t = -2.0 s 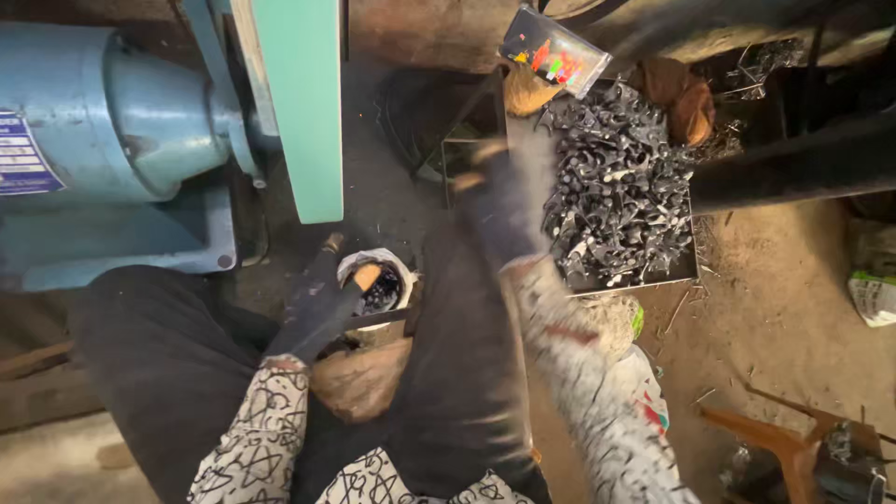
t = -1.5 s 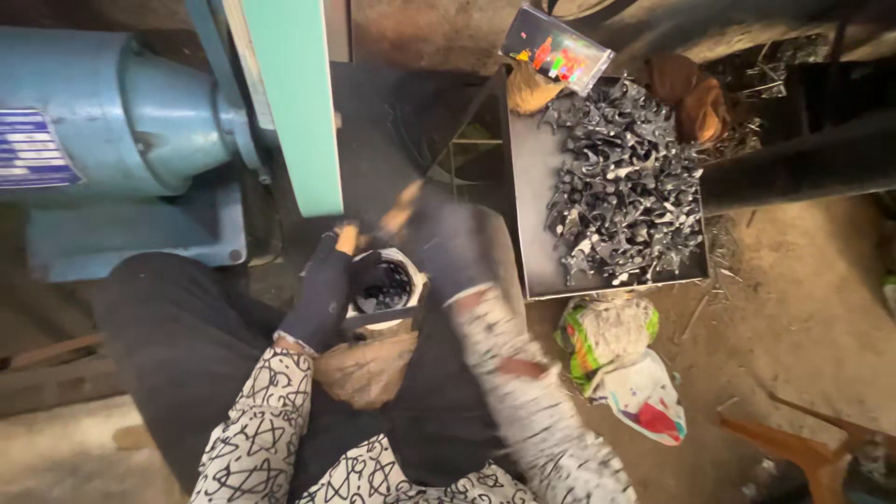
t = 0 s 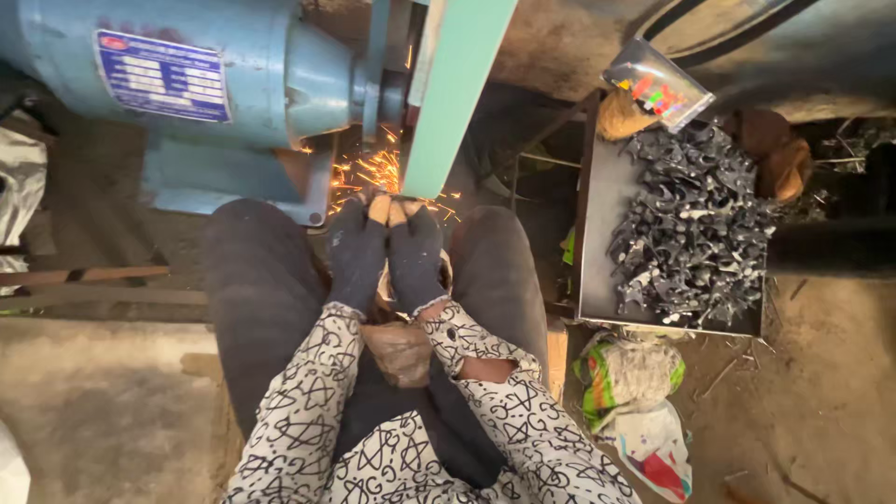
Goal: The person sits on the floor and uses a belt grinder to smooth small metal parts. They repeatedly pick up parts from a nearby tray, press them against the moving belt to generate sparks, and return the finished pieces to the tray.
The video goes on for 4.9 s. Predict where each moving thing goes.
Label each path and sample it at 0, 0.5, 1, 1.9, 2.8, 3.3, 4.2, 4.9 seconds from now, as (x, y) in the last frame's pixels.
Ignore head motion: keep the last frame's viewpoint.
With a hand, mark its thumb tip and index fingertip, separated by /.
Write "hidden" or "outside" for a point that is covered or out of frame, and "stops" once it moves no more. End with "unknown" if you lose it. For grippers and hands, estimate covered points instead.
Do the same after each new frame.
small dark metal part: (398, 199) (412, 213) (419, 206) (415, 221) (416, 207) (419, 206) hidden hidden
left hand: (384, 200)/(381, 198) (418, 218)/(420, 221) (417, 212)/(414, 223) (421, 238)/(413, 236) (421, 193)/(459, 201) (415, 213)/(412, 208) (445, 269)/(434, 254) (409, 216)/(423, 218)
right hand: (395, 207)/(391, 206) (429, 232)/(422, 241) (417, 216)/(412, 213) (416, 248)/(406, 216) (414, 227)/(405, 219) (422, 222)/(415, 214) (618, 172)/(616, 184) (435, 224)/(454, 199)

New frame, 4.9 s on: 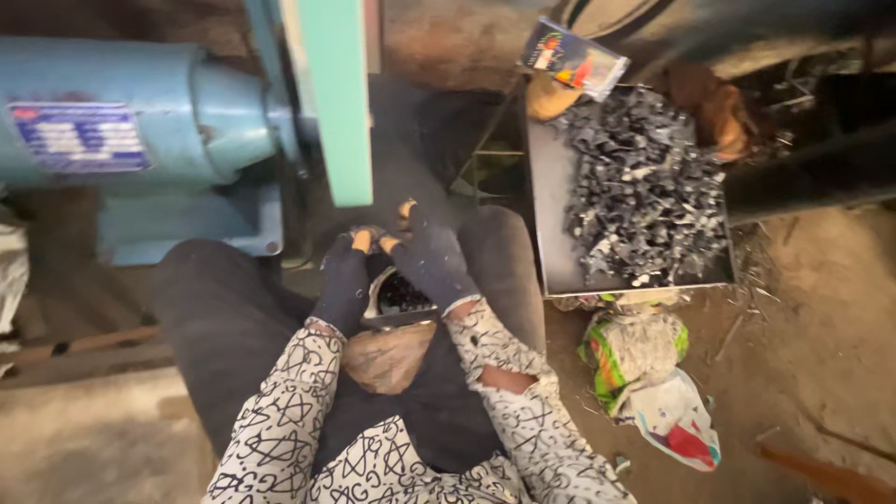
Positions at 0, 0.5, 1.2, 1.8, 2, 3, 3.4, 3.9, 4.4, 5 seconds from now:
small dark metal part: (375, 235) (373, 238) (388, 211) (357, 217) (346, 215) (373, 221) (374, 216) (372, 235) (375, 233) (373, 220)
left hand: (364, 229)/(380, 230) (355, 233)/(368, 222) (392, 222)/(397, 224) (343, 218)/(348, 216) (336, 218)/(336, 214) (381, 222)/(384, 229) (372, 220)/(373, 222) (373, 247)/(359, 248) (357, 231)/(376, 228) (361, 200)/(392, 196)
right hand: (391, 232)/(406, 205) (379, 251)/(378, 250) (400, 200)/(397, 184) (357, 227)/(352, 223) (346, 227)/(341, 221) (379, 229)/(373, 234) (377, 226)/(364, 224) (369, 263)/(361, 227) (368, 255)/(361, 229) (369, 229)/(361, 220)

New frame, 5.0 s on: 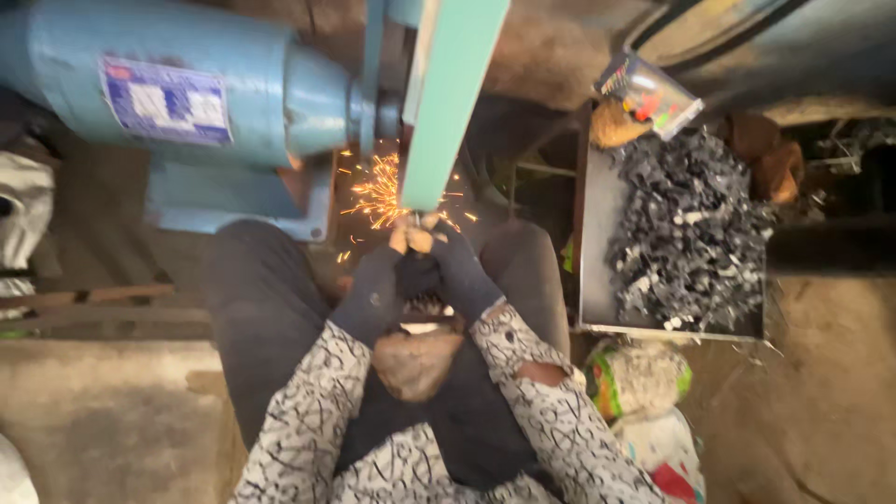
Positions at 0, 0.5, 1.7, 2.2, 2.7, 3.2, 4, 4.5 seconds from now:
small dark metal part: hidden hidden (396, 251) (438, 219) (410, 225) (398, 218) (420, 221) (421, 220)
left hand: (408, 199)/(440, 200) (413, 220)/(410, 218) (399, 252)/(397, 244) (434, 224)/(433, 224) (399, 229)/(408, 221) (387, 222)/(396, 224) (429, 225)/(436, 232) (416, 224)/(419, 221)
right hand: (413, 229)/(404, 218) (418, 230)/(413, 224) (406, 268)/(413, 257) (447, 216)/(446, 205) (417, 238)/(413, 234) (400, 228)/(399, 223) (432, 237)/(422, 236) (422, 228)/(415, 227)

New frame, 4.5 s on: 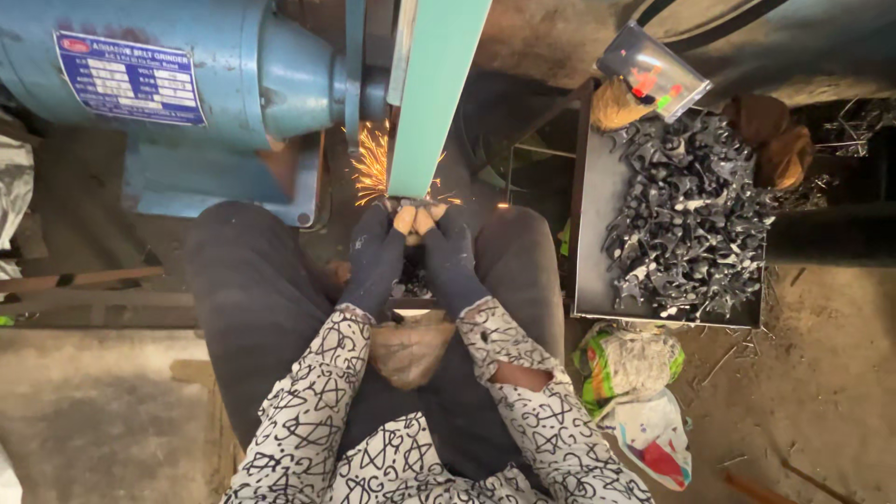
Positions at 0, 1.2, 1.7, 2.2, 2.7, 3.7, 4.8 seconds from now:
small dark metal part: (413, 204) (408, 231) (409, 203) (408, 202) hidden hidden hidden
left hand: (407, 209)/(411, 205) (395, 227)/(408, 230) (392, 215)/(417, 212) (405, 211)/(400, 210) (457, 277)/(458, 253) (502, 382)/(530, 342) (479, 289)/(469, 265)
right hand: (414, 213)/(407, 212) (395, 262)/(406, 217) (409, 214)/(401, 211) (416, 214)/(411, 206) (451, 330)/(477, 281) outside/(471, 363) (615, 163)/(689, 116)

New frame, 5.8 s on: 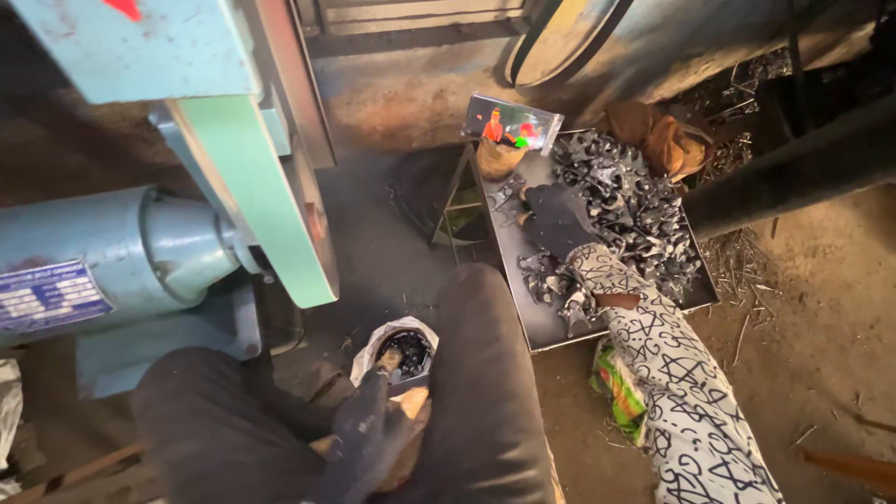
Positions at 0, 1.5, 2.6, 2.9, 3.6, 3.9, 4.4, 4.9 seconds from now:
small dark metal part: hidden (354, 323) (361, 294) (361, 307) (328, 307) (355, 328) (349, 303) (352, 299)
left hand: (430, 409)/(417, 378) (340, 309)/(364, 318) (365, 299)/(372, 298) (348, 322)/(349, 310) (317, 315)/(318, 309) (344, 318)/(343, 311) (357, 300)/(363, 308) (346, 308)/(351, 305)
right hand: (519, 224)/(526, 200) (363, 320)/(370, 314) (367, 277)/(360, 263) (367, 313)/(365, 312) (334, 314)/(333, 309) (361, 330)/(361, 334) (363, 309)/(360, 309) (357, 305)/(351, 304)

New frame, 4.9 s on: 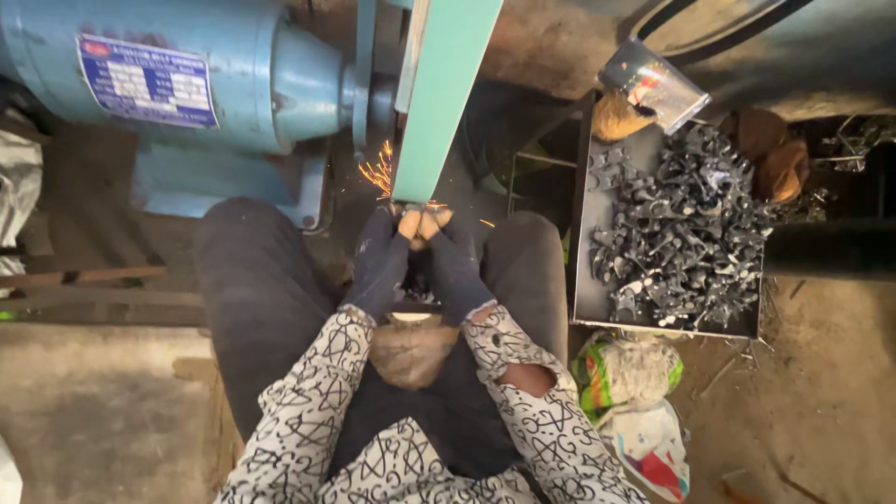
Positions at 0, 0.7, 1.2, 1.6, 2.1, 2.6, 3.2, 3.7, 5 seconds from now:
small dark metal part: (417, 207) (411, 222) (413, 223) (412, 230) (406, 209) (410, 212) hidden hidden hidden
small dark metal part: hidden hidden hidden hidden hidden hidden hidden (431, 234) (394, 199)
left hand: (412, 213)/(414, 213) (418, 235)/(420, 238) (410, 238)/(418, 229) (398, 227)/(421, 237) (412, 244)/(416, 214) (409, 225)/(403, 219) (455, 284)/(497, 284) (421, 232)/(435, 241) (384, 203)/(389, 198)
right hand: (421, 215)/(413, 211) (401, 258)/(396, 221) (400, 258)/(397, 220) (403, 252)/(400, 218) (407, 224)/(399, 210) (432, 227)/(434, 214) (592, 155)/(592, 153) (441, 224)/(441, 215) (396, 210)/(389, 206)

